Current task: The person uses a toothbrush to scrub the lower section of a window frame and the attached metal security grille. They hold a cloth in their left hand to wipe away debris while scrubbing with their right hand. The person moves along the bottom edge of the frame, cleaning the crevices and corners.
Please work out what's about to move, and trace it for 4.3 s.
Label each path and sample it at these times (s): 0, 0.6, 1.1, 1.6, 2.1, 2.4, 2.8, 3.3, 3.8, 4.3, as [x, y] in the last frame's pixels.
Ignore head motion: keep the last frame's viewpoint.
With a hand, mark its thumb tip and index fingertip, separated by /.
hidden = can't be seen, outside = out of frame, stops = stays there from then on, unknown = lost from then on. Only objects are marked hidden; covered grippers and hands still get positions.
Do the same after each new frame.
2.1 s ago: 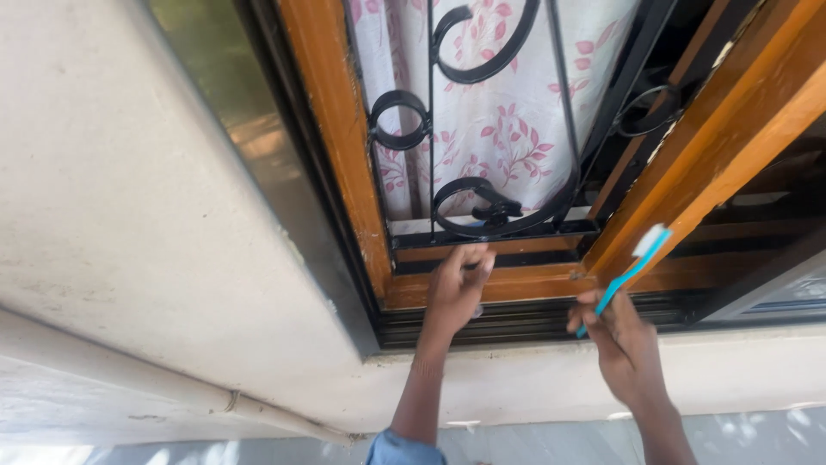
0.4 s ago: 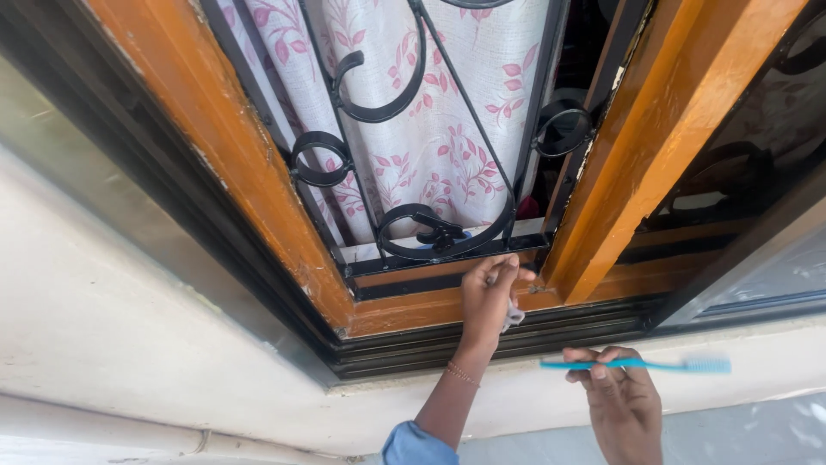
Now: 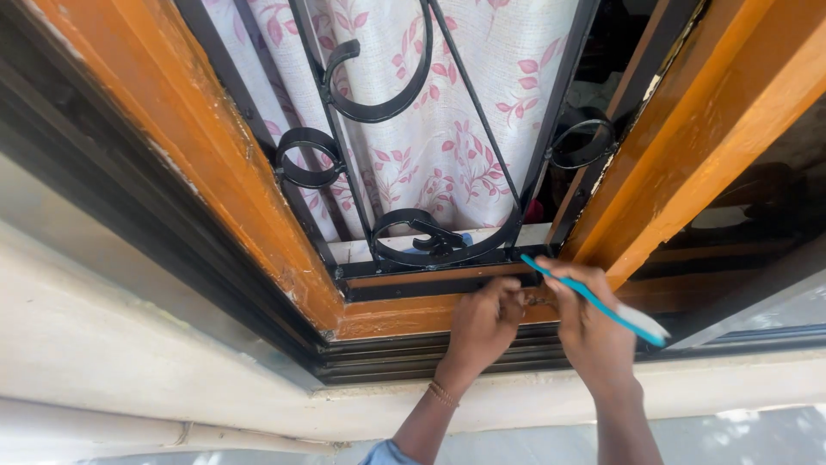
turquoise toothbrush: [591, 298] [588, 268] [592, 271] [557, 296] [535, 308] [496, 321] [480, 359] [572, 332] [578, 314] [573, 320]
small white cloth: hidden hidden hidden hidden hidden hidden hidden [476, 303] [466, 286] [469, 289]
left hand: [518, 300]/[524, 290] [512, 331]/[521, 318] [477, 336]/[480, 336] [461, 337]/[446, 359] [440, 343]/[426, 364] [419, 342]/[416, 362] [427, 338]/[427, 340] [510, 278]/[516, 272] [506, 266]/[499, 268] [507, 271]/[500, 270]
right hand: [558, 285]/[563, 278] [547, 265]/[548, 256] [548, 276]/[544, 268] [575, 340]/[565, 287] [551, 357]/[534, 309] [510, 357]/[493, 315] [513, 376]/[497, 348] [573, 360]/[579, 334] [575, 340]/[584, 314] [569, 342]/[579, 317]

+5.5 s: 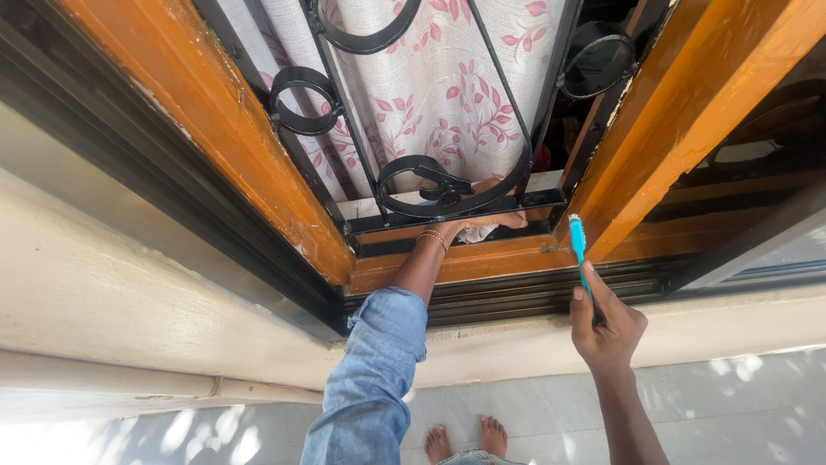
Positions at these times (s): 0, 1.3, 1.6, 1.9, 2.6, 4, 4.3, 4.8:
turquoise toothbrush: [583, 267] [576, 270] [562, 254] [555, 248] [550, 259] [581, 265] stops
left hand: [522, 227]/[516, 217] [495, 210]/[490, 205] [484, 198]/[481, 195] [477, 188]/[480, 185] [492, 220]/[484, 215] [513, 222]/[504, 220] stops
right hand: [577, 289]/[589, 264] [548, 258]/[554, 252] [531, 246]/[540, 243] [525, 242]/[537, 239] [528, 243]/[537, 242] [552, 245]/[560, 245] stops

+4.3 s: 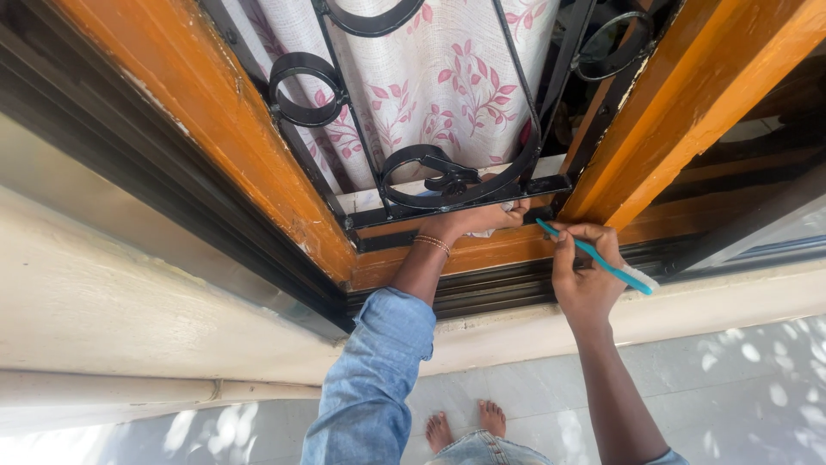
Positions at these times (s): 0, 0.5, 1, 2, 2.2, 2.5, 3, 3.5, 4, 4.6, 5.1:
turquoise toothbrush: [594, 253] [595, 255] [595, 254] [597, 254] [596, 255] [597, 254] [598, 253] [616, 251] [563, 242] [568, 229] [572, 224]
left hand: [520, 215]/[514, 212] [519, 215]/[514, 208] [513, 221]/[498, 226] [520, 219]/[523, 209] [520, 214]/[514, 209] [518, 209]/[507, 208] [520, 207]/[518, 205] [527, 214]/[517, 205] [513, 199]/[497, 204] [517, 204]/[515, 197] [520, 207]/[504, 204]
right hand: [562, 233]/[571, 233] [564, 233]/[573, 234] [565, 231]/[574, 233] [567, 231]/[576, 233] [566, 231]/[575, 234] [566, 230]/[575, 232] [566, 229]/[575, 232] [577, 236]/[596, 219] [574, 266]/[577, 238] [569, 246]/[573, 231] [574, 243]/[578, 231]

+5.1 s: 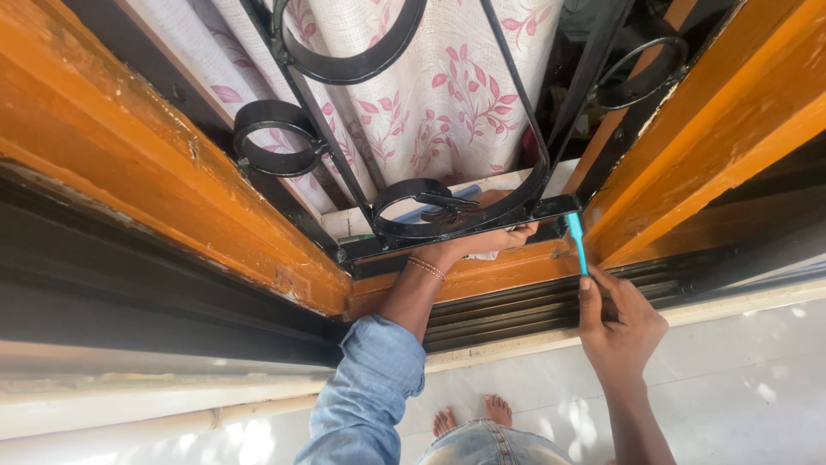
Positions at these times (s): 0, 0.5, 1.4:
turquoise toothbrush: [582, 258] [583, 261] [552, 278]
left hand: [524, 234]/[506, 229] [525, 232]/[517, 221] [475, 239]/[481, 215]
right hand: [584, 279]/[588, 265] [585, 281]/[591, 268] [560, 316]/[550, 283]

